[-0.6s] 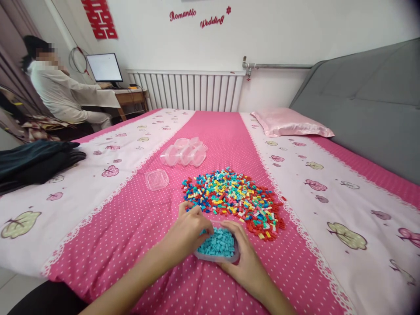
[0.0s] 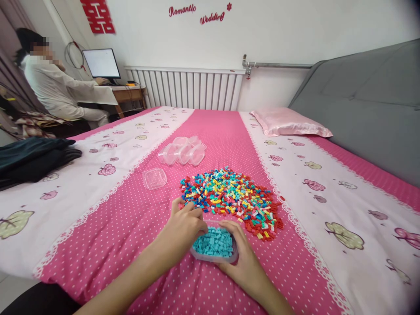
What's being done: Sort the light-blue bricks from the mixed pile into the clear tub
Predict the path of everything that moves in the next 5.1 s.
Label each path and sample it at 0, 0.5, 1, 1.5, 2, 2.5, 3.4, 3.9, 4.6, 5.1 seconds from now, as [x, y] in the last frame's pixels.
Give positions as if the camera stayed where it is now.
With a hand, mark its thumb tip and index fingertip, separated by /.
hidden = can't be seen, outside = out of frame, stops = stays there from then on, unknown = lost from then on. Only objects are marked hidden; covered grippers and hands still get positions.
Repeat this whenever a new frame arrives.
left hand: [206, 228]/[206, 237] [205, 234]/[201, 245] [202, 237]/[198, 248] [205, 238]/[198, 247] [204, 237]/[198, 247] [200, 235]/[193, 245] [199, 222]/[199, 228] [181, 189]/[184, 186] [198, 177]/[195, 171] [201, 175]/[199, 170]

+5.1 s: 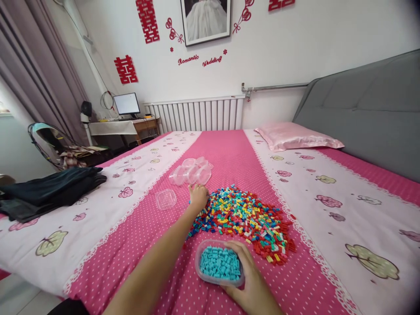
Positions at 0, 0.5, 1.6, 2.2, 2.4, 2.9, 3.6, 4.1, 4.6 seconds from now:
light-blue brick: hidden [207, 194] [208, 247] hidden hidden hidden hidden hidden hidden
left hand: [210, 194]/[207, 189] [208, 193]/[205, 189] [204, 250]/[210, 249] [208, 264]/[215, 267] [210, 267]/[211, 275] [214, 266]/[208, 282] [214, 266]/[216, 274] [208, 263]/[211, 279] [208, 233]/[212, 237]

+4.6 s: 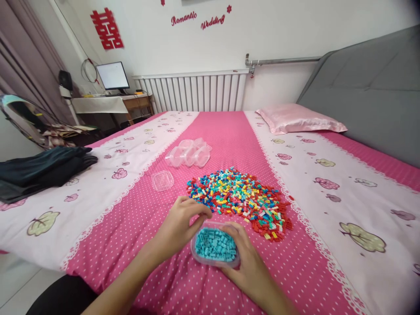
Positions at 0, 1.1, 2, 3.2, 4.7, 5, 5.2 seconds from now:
left hand: [206, 214]/[211, 217] [210, 185]/[207, 181] [210, 185]/[207, 185] [206, 237]/[215, 246] [207, 238]/[208, 249] [205, 234]/[205, 246] [208, 238]/[210, 247]

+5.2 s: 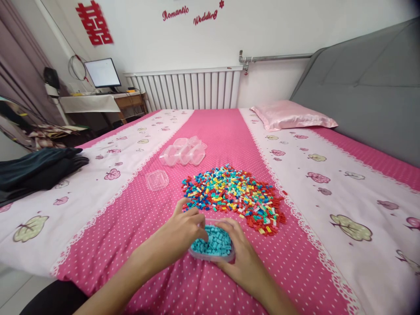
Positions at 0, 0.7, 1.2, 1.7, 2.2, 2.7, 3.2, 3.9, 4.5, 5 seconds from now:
left hand: [203, 236]/[205, 245] [201, 232]/[200, 240] [202, 229]/[199, 235] [203, 219]/[199, 225] [205, 186]/[201, 182] [205, 185]/[200, 185] [203, 182]/[200, 181] [206, 209]/[208, 213] [219, 240]/[221, 244] [228, 246]/[225, 251]

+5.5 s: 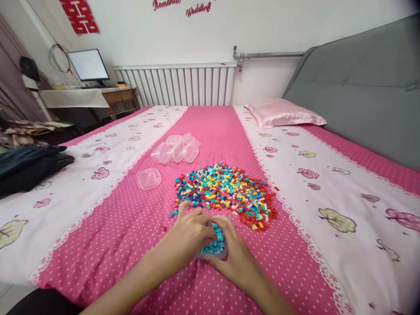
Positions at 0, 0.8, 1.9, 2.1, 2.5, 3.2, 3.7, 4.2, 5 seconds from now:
left hand: [214, 238]/[212, 246] [208, 244]/[210, 247] [208, 243]/[215, 247] [206, 242]/[215, 244] [212, 237]/[212, 242] [212, 239]/[212, 245] [211, 243]/[211, 246] [211, 239]/[213, 244] [213, 188]/[212, 182]

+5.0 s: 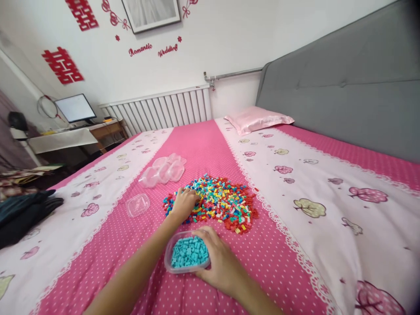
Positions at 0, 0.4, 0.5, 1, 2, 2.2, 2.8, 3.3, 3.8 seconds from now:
light-blue brick: hidden hidden hidden [194, 200] [183, 252] [184, 256] hidden hidden hidden
left hand: [200, 203]/[198, 198] [200, 203]/[197, 199] [200, 202]/[197, 200] [196, 197]/[192, 199] [180, 253]/[182, 254] [185, 257]/[185, 258] [190, 258]/[188, 263] [185, 252]/[184, 260] [182, 253]/[187, 261]

